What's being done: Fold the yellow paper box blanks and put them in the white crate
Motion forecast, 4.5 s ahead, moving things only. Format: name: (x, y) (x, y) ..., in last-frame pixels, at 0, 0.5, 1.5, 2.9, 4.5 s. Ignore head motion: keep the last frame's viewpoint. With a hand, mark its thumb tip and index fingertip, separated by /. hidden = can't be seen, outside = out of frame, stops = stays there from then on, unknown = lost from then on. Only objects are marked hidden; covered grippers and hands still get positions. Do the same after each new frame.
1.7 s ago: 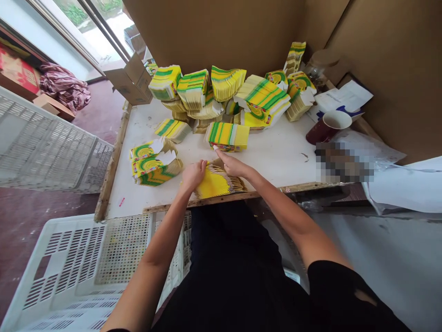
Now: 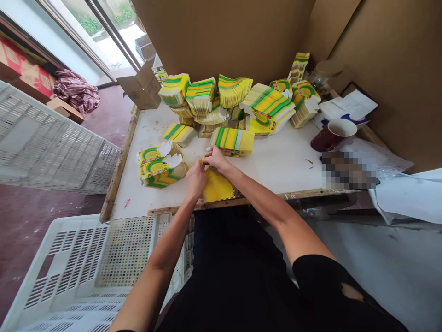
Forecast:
stack of yellow box blanks: (219, 184) (221, 185) (218, 180) (192, 188) (191, 190)
white plastic crate: (115, 263) (115, 263) (115, 263) (115, 263) (106, 267)
left hand: (202, 165)/(204, 165) (204, 169)/(206, 171) (187, 170)/(194, 161) (169, 191)/(171, 190) (157, 275)/(159, 271)
right hand: (204, 161)/(205, 151) (222, 168)/(214, 166) (223, 169)/(224, 160) (210, 183)/(208, 176) (221, 182)/(225, 170)

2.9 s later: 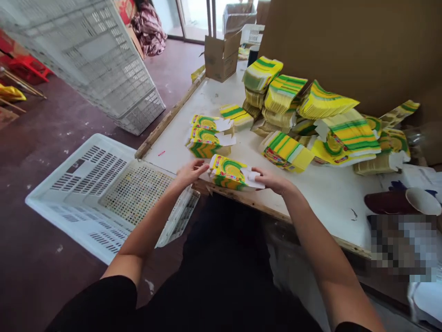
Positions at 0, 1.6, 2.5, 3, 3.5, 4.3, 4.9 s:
white plastic crate: (121, 191) (121, 196) (126, 196) (128, 202) (125, 205) (116, 212) (116, 212)
left hand: (209, 166)/(207, 165) (158, 227)/(160, 225) (182, 215)/(183, 216) (179, 210)/(181, 210) unknown
right hand: (248, 179)/(245, 171) (272, 186)/(278, 177) unknown

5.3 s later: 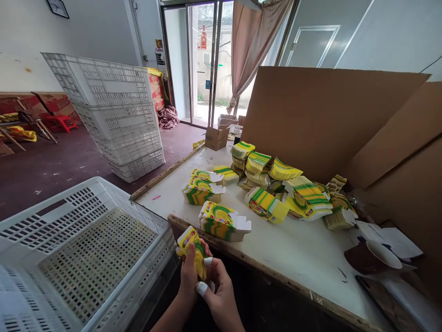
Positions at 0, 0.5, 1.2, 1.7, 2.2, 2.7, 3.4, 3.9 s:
yellow paper box blank: (193, 249) (203, 251) (217, 251) (215, 264) (221, 283) (223, 291) (211, 281) (210, 277)
left hand: (193, 243)/(204, 244) (205, 252)/(206, 244) (211, 245)/(214, 241) (209, 252)/(211, 253) (220, 312)/(224, 277) (219, 312)/(227, 286) (206, 301)/(211, 276) (206, 294)/(211, 272)
right hand: (196, 286)/(201, 268) (205, 272)/(205, 268) (218, 268)/(216, 268) (224, 276)/(220, 281) (226, 287)/(234, 265) (222, 284)/(216, 270) (217, 293)/(210, 278) (213, 293)/(209, 281)

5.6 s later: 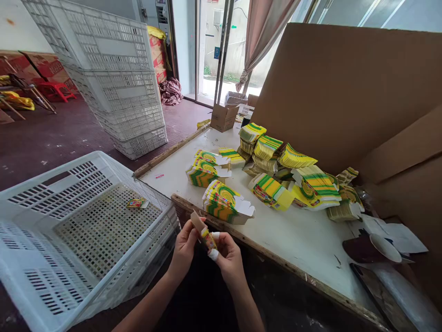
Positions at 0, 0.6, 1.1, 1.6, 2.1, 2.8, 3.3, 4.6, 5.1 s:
yellow paper box blank: (205, 234) (215, 250) (222, 265) (217, 251) (215, 253) (155, 212) stops
yellow paper box blank: hidden hidden hidden hidden hidden hidden hidden (190, 227) (202, 230)
left hand: (197, 228)/(203, 229) (218, 274)/(220, 249) (217, 283)/(225, 257) (209, 269)/(216, 244) (209, 268)/(217, 248) (185, 233)/(185, 223) (221, 240)/(221, 232) (188, 225)/(204, 215) (188, 236)/(203, 228)
right hand: (203, 249)/(207, 240) (221, 257)/(220, 241) (224, 255)/(214, 240) (225, 255)/(223, 236) (217, 264)/(214, 257) (231, 208)/(228, 199) (233, 209)/(228, 199) (212, 243)/(209, 225) (203, 249)/(206, 237)

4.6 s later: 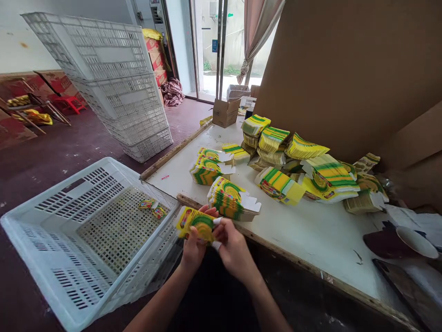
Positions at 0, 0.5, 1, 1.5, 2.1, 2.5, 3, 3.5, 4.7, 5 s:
yellow paper box blank: (196, 225) (207, 230) (220, 246) (231, 259) (222, 252) (217, 252) (221, 251) (145, 194) (146, 214) (146, 214)
yellow paper box blank: hidden hidden hidden hidden hidden hidden hidden hidden (222, 240) (224, 251)
left hand: (192, 223)/(210, 213) (193, 235)/(209, 226) (225, 277)/(225, 231) (228, 281)/(235, 247) (224, 265)/(227, 237) (214, 267)/(222, 238) (217, 267)/(226, 240) (187, 213)/(181, 200) (203, 233)/(222, 221) (224, 274)/(229, 240)
right hand: (219, 241)/(215, 223) (209, 247)/(212, 235) (234, 247)/(222, 250) (231, 247)/(223, 230) (226, 256)/(217, 236) (226, 261)/(215, 251) (223, 262)/(214, 248) (239, 199)/(235, 193) (238, 243)/(227, 243) (230, 258)/(219, 248)

